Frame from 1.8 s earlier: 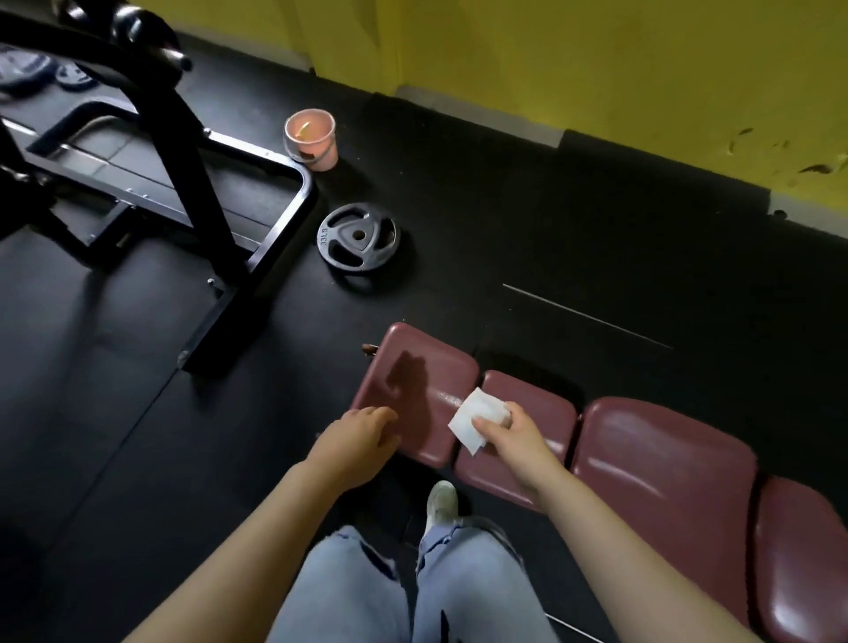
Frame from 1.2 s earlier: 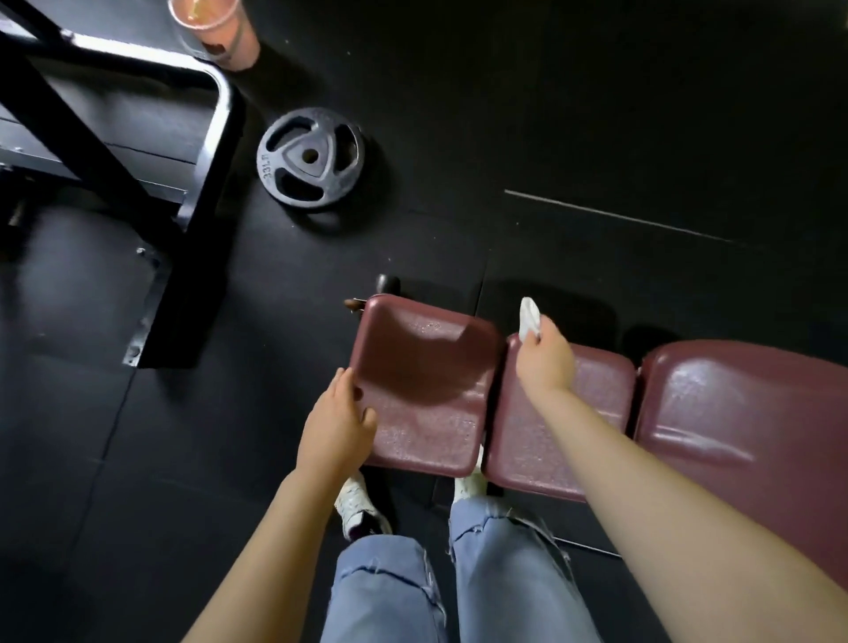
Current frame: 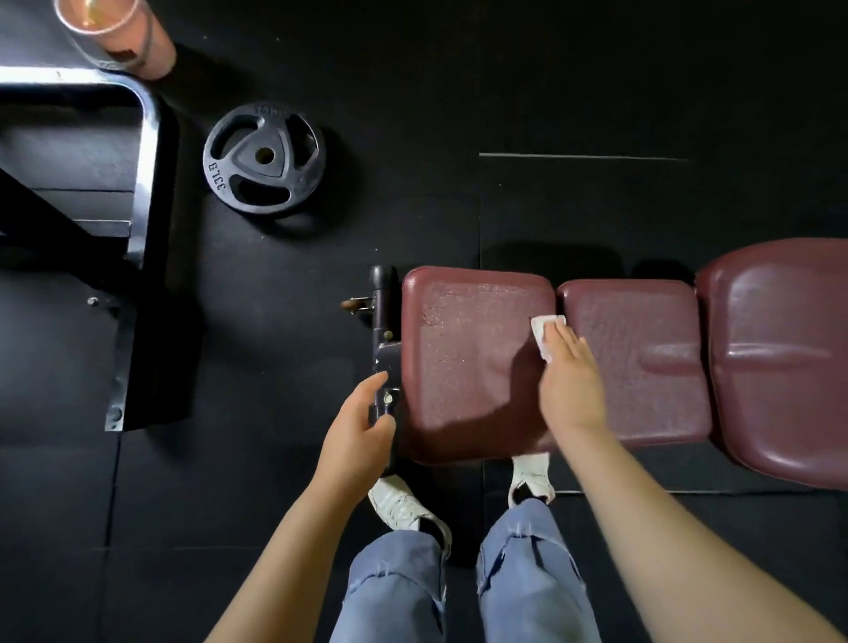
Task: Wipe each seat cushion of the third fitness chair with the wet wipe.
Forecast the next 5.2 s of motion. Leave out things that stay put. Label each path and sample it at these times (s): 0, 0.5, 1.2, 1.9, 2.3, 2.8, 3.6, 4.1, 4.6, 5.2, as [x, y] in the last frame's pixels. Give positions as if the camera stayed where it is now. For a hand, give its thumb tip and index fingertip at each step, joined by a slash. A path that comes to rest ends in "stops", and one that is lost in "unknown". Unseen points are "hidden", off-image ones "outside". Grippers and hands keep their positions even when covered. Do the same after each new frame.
white wet wipe: [546, 335] [548, 369] [391, 424] [540, 423] [484, 443] [475, 453] [405, 411] [427, 440] [459, 444] [470, 390]
left hand: [381, 419]/[388, 371] [382, 455]/[383, 396] [387, 460]/[410, 421] [390, 484]/[403, 428] [393, 495]/[406, 433] [396, 489]/[402, 433] [382, 499]/[402, 448] [385, 491]/[395, 426] [395, 489]/[405, 415] [410, 473]/[412, 398]
right hand: [569, 365]/[560, 321] [560, 405]/[554, 368] [417, 442]/[381, 414] [567, 461]/[536, 418] [523, 473]/[478, 439] [523, 482]/[474, 446] [427, 392]/[399, 394] [451, 426]/[422, 428] [480, 435]/[453, 430] [495, 378]/[468, 368]

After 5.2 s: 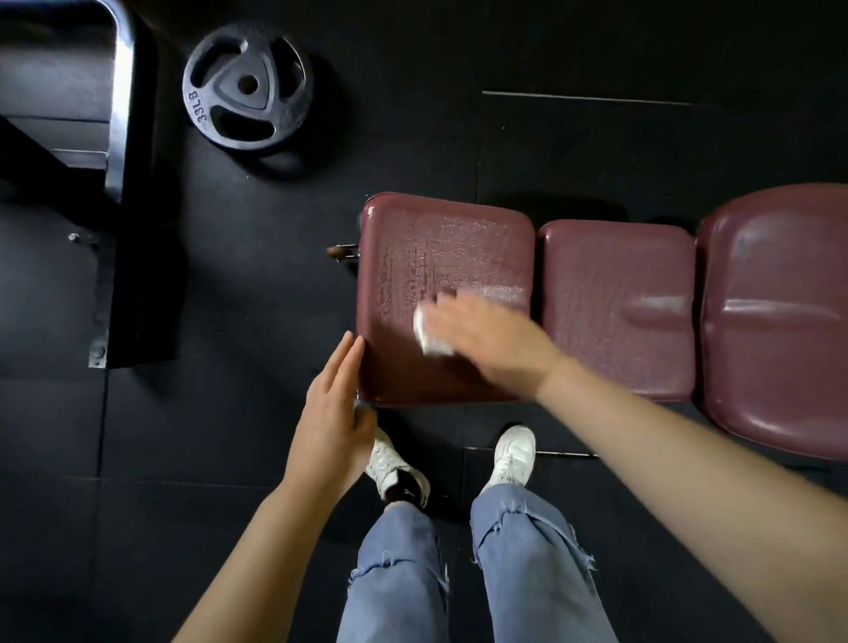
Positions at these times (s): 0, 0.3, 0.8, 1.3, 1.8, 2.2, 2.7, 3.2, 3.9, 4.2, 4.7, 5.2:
white wet wipe: [429, 330] [433, 279] [462, 247] [473, 228] [478, 362] [497, 207] [507, 258] [520, 400] [699, 414] [712, 404] [716, 265] [556, 254]
left hand: [358, 411]/[362, 333] [367, 407]/[359, 332] [369, 401]/[357, 332] [384, 400]/[358, 329] [381, 393]/[358, 329] [376, 395]/[358, 329] [372, 398]/[357, 330] [381, 399]/[358, 335] [664, 406]/[651, 373] [675, 393]/[687, 398] [586, 360]/[576, 335] [543, 331]/[544, 314]
right hand: [456, 318]/[431, 308] [470, 304]/[441, 269] [500, 277]/[477, 236] [503, 226]/[490, 177] [493, 385]/[483, 375] [508, 218]/[513, 201] [526, 259]/[526, 250] [539, 421]/[530, 417] [721, 388]/[721, 387] [712, 403]/[694, 388] [724, 271]/[711, 274] [587, 274]/[551, 243]

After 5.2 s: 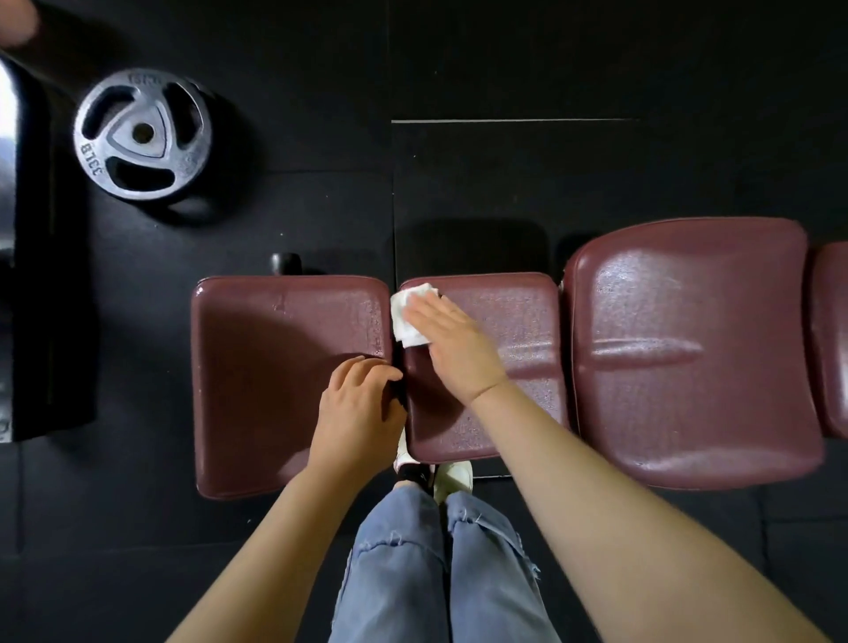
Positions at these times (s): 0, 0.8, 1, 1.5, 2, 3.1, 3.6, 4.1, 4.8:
white wet wipe: [413, 314] [553, 332] [417, 365] [454, 392] [506, 409] [557, 445] [440, 449] [415, 372] [444, 273]
left hand: [388, 405]/[397, 382] [391, 412]/[402, 369] [393, 418]/[402, 374] [386, 443]/[399, 399] [389, 436]/[400, 389] [413, 464]/[418, 415] [390, 452]/[412, 406] [390, 441]/[410, 400] [402, 436]/[414, 392]
right hand: [445, 332]/[408, 303] [562, 376]/[559, 338] [444, 385]/[416, 363] [498, 420]/[456, 396] [545, 446]/[507, 418] [570, 488]/[555, 450] [459, 490]/[438, 453] [438, 374]/[430, 387] [463, 290]/[449, 287]

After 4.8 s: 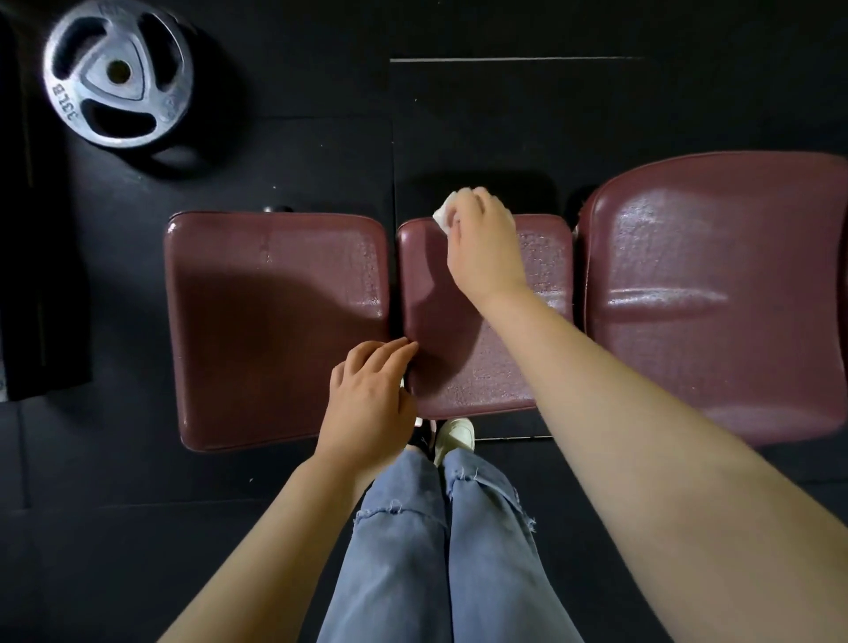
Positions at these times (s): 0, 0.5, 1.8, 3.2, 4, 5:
white wet wipe: [445, 212] [465, 234] [515, 227] [583, 391] [688, 327] outside
left hand: [398, 388]/[412, 343] [410, 385]/[417, 335] [443, 388]/[457, 337] [483, 379]/[491, 319] [667, 308]/[685, 286] outside
right hand: [466, 232]/[451, 228] [475, 249]/[468, 246] [526, 249]/[519, 239] [587, 387]/[592, 398] [713, 304]/[691, 309] outside

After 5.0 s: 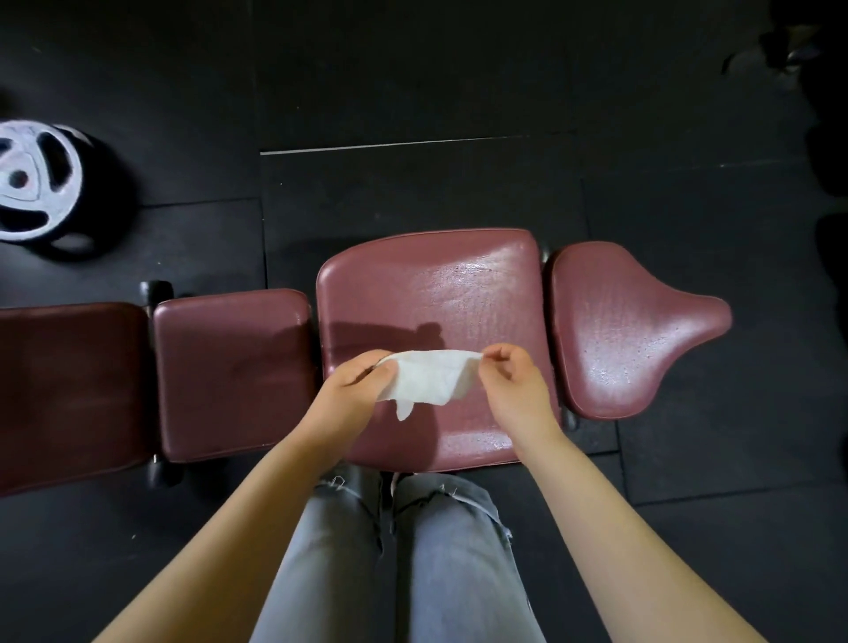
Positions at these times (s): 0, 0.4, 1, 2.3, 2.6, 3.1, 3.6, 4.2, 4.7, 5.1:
white wet wipe: [429, 378] [402, 370] [521, 224] [535, 283] [340, 307] [479, 285] [413, 327] [365, 354] [318, 398] [499, 382]
left hand: [390, 364]/[411, 370] [380, 358]/[404, 359] [321, 338]/[332, 322] [327, 354]/[329, 320] [325, 368]/[338, 325] [330, 415]/[331, 364] [328, 437]/[332, 386] [325, 469]/[329, 419] [331, 477]/[332, 427] [334, 481]/[329, 430]
right hand: [483, 362]/[480, 355] [412, 371]/[410, 359] [534, 232]/[534, 221] [532, 305]/[528, 289] [360, 330]/[348, 326] [469, 315]/[466, 294] [440, 352]/[422, 355] [392, 377]/[364, 359] [344, 421]/[326, 410] [502, 421]/[490, 398]

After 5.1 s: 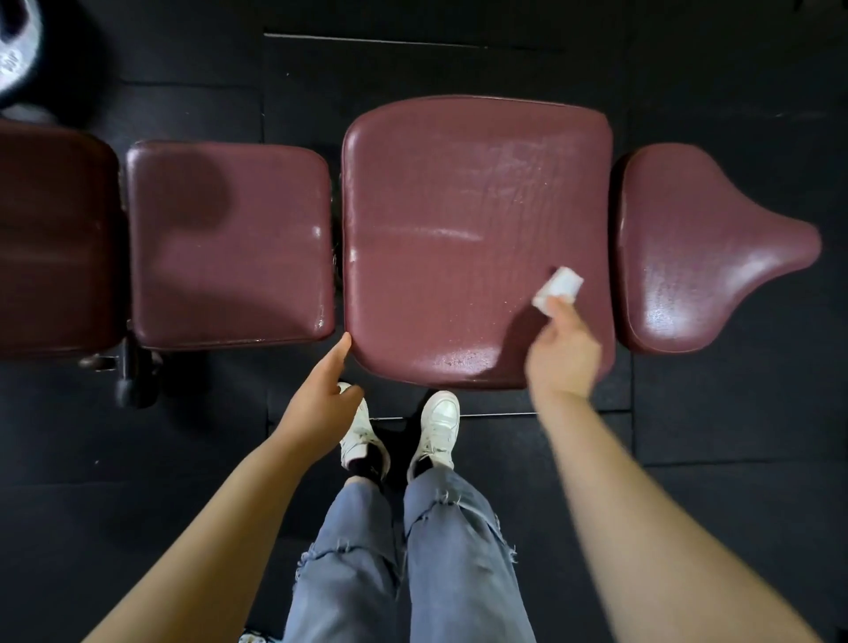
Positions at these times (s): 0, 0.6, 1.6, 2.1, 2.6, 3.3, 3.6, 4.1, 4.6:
white wet wipe: [558, 289] [535, 299] [581, 343] [383, 368] [587, 387] [381, 332] [365, 322] [357, 261] [388, 114]
left hand: [350, 388]/[346, 329] [342, 400]/[347, 340] [342, 410]/[348, 346] [338, 412]/[352, 344] [344, 413]/[354, 341] [318, 367]/[329, 318] [316, 356]/[333, 312] [317, 349]/[348, 315] [342, 361]/[344, 320]
right hand: [557, 335]/[542, 309] [533, 346]/[513, 321] [600, 388]/[577, 358] [429, 392]/[398, 386] [655, 409]/[601, 390] [391, 366]/[368, 369] [390, 308]/[363, 322] [366, 299]/[336, 297] [420, 116]/[402, 109]

